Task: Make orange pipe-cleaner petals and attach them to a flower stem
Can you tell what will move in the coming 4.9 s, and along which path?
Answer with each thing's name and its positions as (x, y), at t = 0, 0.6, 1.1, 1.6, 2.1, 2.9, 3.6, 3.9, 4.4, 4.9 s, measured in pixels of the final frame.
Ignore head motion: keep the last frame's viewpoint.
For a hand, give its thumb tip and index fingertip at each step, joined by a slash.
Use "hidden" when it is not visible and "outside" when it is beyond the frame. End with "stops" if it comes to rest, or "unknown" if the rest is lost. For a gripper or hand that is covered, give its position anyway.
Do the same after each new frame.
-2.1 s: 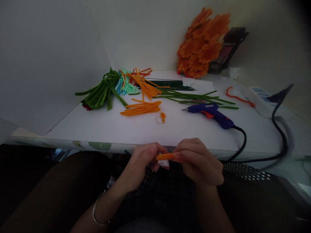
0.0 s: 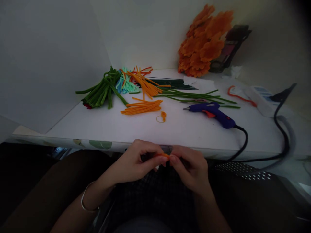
orange pipe-cleaner petal: (165, 157) (160, 145) (148, 128) stops
orange pipe cleaner: hidden hidden hidden hidden (154, 107) (161, 104) (159, 126) (169, 143) (173, 147) (166, 139)
left hand: (168, 159)/(164, 169) (156, 147)/(160, 142) (143, 127)/(148, 124) (145, 132)/(144, 120) (141, 124)/(142, 115) (160, 128)/(163, 131) (157, 134)/(157, 127) (157, 144)/(162, 141) (167, 150)/(160, 151) (166, 139)/(161, 142)
right hand: (169, 156)/(171, 167) (168, 146)/(167, 157) (163, 111)/(160, 109) (163, 108)/(161, 109) (173, 100)/(170, 99) (176, 126)/(179, 120) (177, 135)/(177, 129) (187, 145)/(182, 143) (191, 147)/(189, 146) (181, 143)/(179, 140)

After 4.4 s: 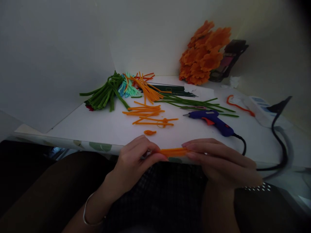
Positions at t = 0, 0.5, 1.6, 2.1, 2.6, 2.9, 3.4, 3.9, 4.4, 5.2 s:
orange pipe cleaner: (173, 152) (166, 144) (172, 145) (175, 146) (176, 150) (175, 152) (174, 143) (171, 149) (172, 151) (168, 160)
left hand: (166, 156)/(160, 156) (166, 145)/(161, 147) (169, 144)/(172, 147) (168, 145)/(173, 154) (160, 146)/(163, 138) (165, 144)/(168, 149) (169, 151)/(174, 154) (167, 146)/(169, 150) (169, 148)/(174, 153) (172, 151)/(165, 164)
right hand: (190, 154)/(188, 152) (181, 149)/(179, 146) (175, 147)/(186, 135) (179, 145)/(183, 142) (178, 149)/(184, 147) (177, 153)/(175, 155) (175, 142)/(177, 137) (175, 144)/(170, 140) (175, 148)/(168, 149) (171, 154)/(168, 144)

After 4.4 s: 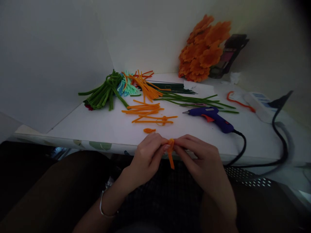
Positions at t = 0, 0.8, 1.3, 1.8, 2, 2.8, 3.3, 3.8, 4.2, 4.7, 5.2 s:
orange pipe cleaner: (171, 148) (167, 157) (164, 147) (167, 146) (169, 145) (174, 151) (168, 152) (167, 155) (170, 148) (169, 152) (166, 158)
left hand: (168, 145)/(173, 150) (171, 148)/(164, 162) (166, 152)/(165, 160) (168, 148)/(165, 159) (167, 148)/(166, 159) (162, 154)/(169, 144) (163, 153)/(166, 154) (170, 152)/(164, 157) (169, 151)/(173, 155) (167, 151)/(167, 160) (164, 148)/(167, 167)
right hand: (174, 146)/(167, 146) (170, 151)/(167, 142) (168, 148)/(166, 147) (171, 140)/(172, 144) (171, 138)/(173, 140) (180, 137)/(179, 139) (173, 141)/(172, 144) (170, 153)/(171, 153) (170, 151)/(174, 146) (172, 153)/(173, 150) (175, 161)/(172, 162)

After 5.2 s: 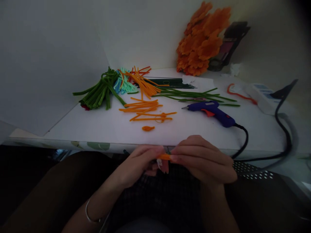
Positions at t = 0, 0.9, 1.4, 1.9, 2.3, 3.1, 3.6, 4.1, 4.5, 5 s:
orange pipe cleaner: (165, 157) (161, 156) (163, 152) (162, 153) (162, 153) (160, 148) (148, 124) stops
orange pipe cleaner: (151, 119) (151, 119) (151, 119) (151, 119) (151, 119) (151, 119) (150, 119) (147, 125) (163, 152) (165, 146)
left hand: (163, 146)/(167, 165) (162, 151)/(156, 167) (155, 153)/(160, 153) (164, 146)/(159, 161) (159, 153)/(161, 158) (158, 147)/(159, 151) (148, 130)/(146, 121) (145, 127)/(154, 128) (151, 140)/(158, 160) (167, 153)/(157, 173)
right hand: (174, 159)/(171, 160) (165, 153)/(162, 156) (168, 152)/(165, 156) (169, 151)/(165, 152) (164, 152)/(167, 161) (164, 150)/(164, 158) (166, 120)/(165, 119) (170, 126)/(169, 127) (177, 141)/(175, 141) (165, 149)/(164, 156)

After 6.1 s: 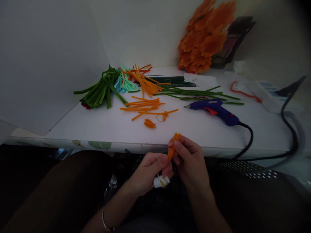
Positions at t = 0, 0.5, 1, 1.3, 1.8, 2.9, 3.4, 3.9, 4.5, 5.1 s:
orange pipe cleaner: (172, 148) (165, 148) (162, 145) (160, 146) (172, 158) (172, 156) (171, 151) (166, 155) (165, 161) (165, 158)
left hand: (168, 154)/(164, 176) (161, 145)/(162, 152) (162, 144)/(164, 147) (160, 145)/(165, 149) (164, 155)/(166, 165) (168, 154)/(170, 152) (164, 153)/(168, 155) (164, 153)/(169, 158) (166, 155)/(167, 166) (165, 154)/(166, 160)
right hand: (172, 140)/(169, 148) (168, 152)/(169, 149) (170, 149)/(164, 144) (170, 151)/(164, 147) (167, 159)/(169, 157) (171, 153)/(171, 153) (174, 149)/(171, 147) (169, 157)/(171, 168) (170, 160)/(165, 163) (170, 149)/(170, 151)

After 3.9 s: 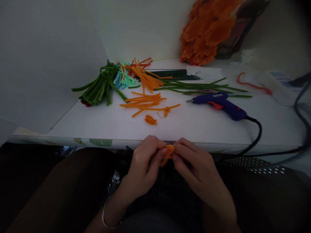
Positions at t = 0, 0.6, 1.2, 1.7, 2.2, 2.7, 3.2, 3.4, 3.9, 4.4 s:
orange pipe cleaner: (168, 152) (167, 158) (167, 155) (168, 154) (168, 154) (171, 158) (171, 159) (173, 160) (174, 155) (167, 149)
left hand: (165, 150)/(171, 155) (168, 152)/(169, 164) (167, 151)/(168, 157) (167, 151)/(169, 157) (167, 153)/(169, 157) (173, 166)/(174, 151) (169, 157)/(167, 160) (173, 157)/(172, 157) (174, 154)/(173, 157) (172, 151)/(168, 155)
right hand: (171, 154)/(174, 165) (172, 156)/(167, 160) (171, 146)/(171, 148) (174, 138)/(172, 140) (172, 144)/(170, 145) (180, 137)/(179, 139) (180, 151)/(177, 153) (181, 153)/(179, 155) (178, 150)/(178, 148) (174, 148)/(175, 148)

